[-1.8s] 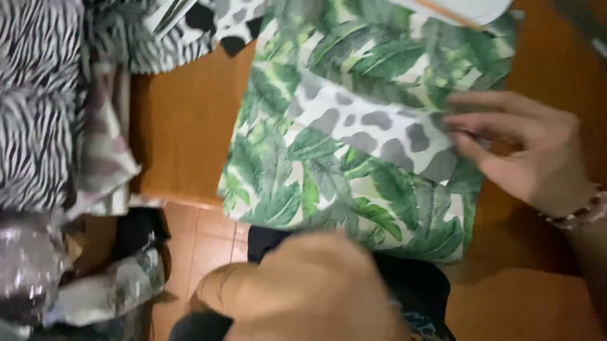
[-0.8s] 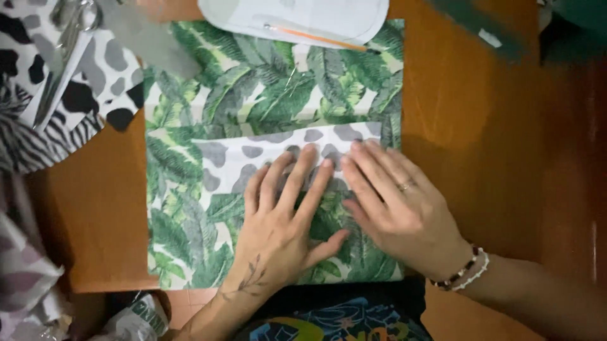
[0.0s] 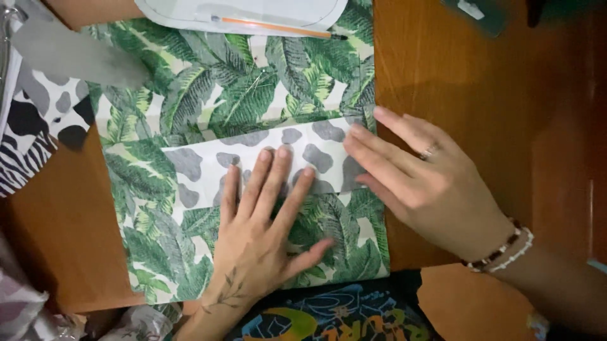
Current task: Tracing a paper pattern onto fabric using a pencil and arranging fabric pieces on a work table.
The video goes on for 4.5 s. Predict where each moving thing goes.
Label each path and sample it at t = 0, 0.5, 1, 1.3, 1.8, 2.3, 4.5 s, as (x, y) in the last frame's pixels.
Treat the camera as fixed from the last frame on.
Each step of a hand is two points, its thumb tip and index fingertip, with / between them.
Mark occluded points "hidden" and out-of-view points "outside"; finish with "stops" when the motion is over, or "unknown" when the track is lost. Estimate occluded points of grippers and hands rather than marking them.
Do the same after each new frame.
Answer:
grey and white cow-print fabric strip: (266, 164) (275, 155) (285, 156) (289, 156) (289, 154) (284, 155) (284, 157)
left hand: (335, 241)/(311, 167) (338, 241)/(307, 160) (331, 230)/(294, 152) (311, 212)/(264, 147) (304, 206)/(252, 144) (307, 205)/(257, 142) (335, 179)/(373, 184)
right hand: (360, 172)/(348, 142) (364, 165)/(358, 130) (375, 167)/(364, 130) (381, 165)/(372, 132) (383, 163)/(374, 131) (381, 167)/(369, 130) unknown

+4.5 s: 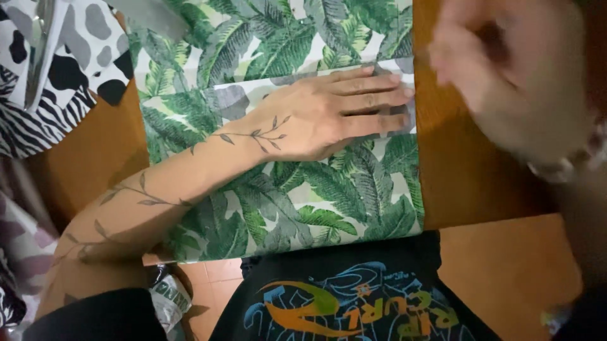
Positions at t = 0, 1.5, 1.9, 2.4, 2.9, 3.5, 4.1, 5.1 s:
grey and white cow-print fabric strip: (315, 102) (319, 99) (316, 101) (316, 105) (332, 96) (284, 115) (282, 113) (275, 112)
orange pencil: hidden (523, 121) (445, 60) (420, 62) (363, 44) (285, 19) (283, 37) (289, 16)
left hand: (364, 128)/(406, 124) (365, 128)/(412, 125) (359, 115)/(409, 125) (321, 157)/(328, 96) (291, 179)/(268, 99) (289, 175)/(259, 95) (292, 174)/(263, 97) (273, 166)/(259, 91)

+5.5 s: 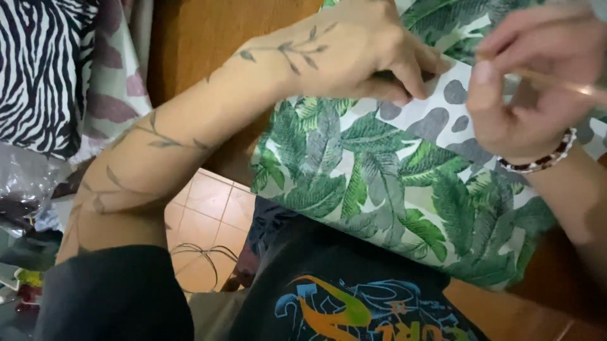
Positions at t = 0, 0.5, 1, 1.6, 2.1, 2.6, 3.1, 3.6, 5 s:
grey and white cow-print fabric strip: (460, 114) (459, 75) (452, 69) (448, 67) (393, 88) (391, 84) (393, 85) (395, 88) outside
orange pencil: (555, 83) (481, 143) (482, 132) (478, 131) (470, 128) (470, 132) (470, 131) (476, 127) hidden
left hand: (420, 109)/(414, 105) (402, 115)/(417, 114) (400, 119)/(413, 115) (397, 125)/(417, 115) (397, 119)/(420, 110) (399, 119)/(410, 107) (396, 112)/(408, 107) (397, 114)/(401, 112) (544, 42)/(553, 2)
right hand: (478, 59)/(485, 57) (401, 132)/(405, 125) (403, 121)/(404, 119) (404, 122)/(405, 120) (401, 122)/(400, 115) (393, 125)/(396, 117) (396, 122)/(397, 115) (399, 119)/(400, 112) outside

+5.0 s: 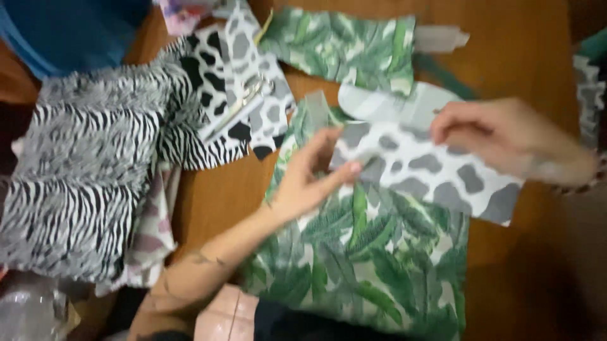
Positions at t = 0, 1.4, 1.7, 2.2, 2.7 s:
grey and white cow-print fabric strip: (427, 170) outside hidden hidden hidden
orange pencil: hidden hidden (431, 78) (423, 98) hidden
left hand: (360, 170)/(357, 156) (373, 226)/(378, 218) (373, 227)/(377, 219) (356, 276)/(379, 235) (260, 150)/(268, 148)
right hand: (447, 138)/(434, 144) outside (410, 80)/(416, 74) (415, 115)/(420, 92) (394, 50)/(408, 48)

